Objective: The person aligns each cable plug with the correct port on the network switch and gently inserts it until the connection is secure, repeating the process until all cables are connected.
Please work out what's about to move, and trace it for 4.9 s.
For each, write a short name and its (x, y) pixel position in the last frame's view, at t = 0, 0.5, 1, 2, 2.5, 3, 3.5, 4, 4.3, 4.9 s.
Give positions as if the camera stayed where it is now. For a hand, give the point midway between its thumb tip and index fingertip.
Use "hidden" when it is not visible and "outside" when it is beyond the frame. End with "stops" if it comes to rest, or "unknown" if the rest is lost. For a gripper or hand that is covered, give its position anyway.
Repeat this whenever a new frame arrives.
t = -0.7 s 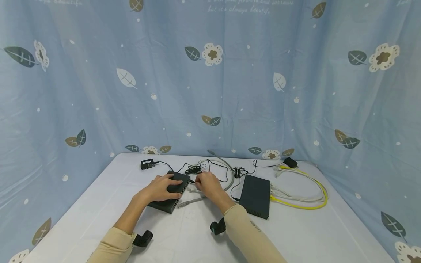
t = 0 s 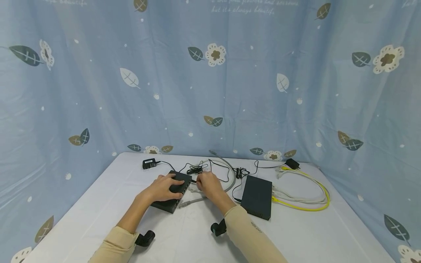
right hand: (195, 184) (195, 184) (195, 184) (195, 184) (195, 183) (195, 184) (195, 184) (198, 188) (199, 191) (199, 193)

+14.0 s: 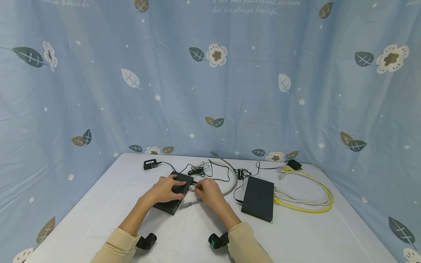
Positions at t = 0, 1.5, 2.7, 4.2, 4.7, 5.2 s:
right hand: (193, 191) (188, 207) (190, 199) (194, 191) (195, 194) (193, 195)

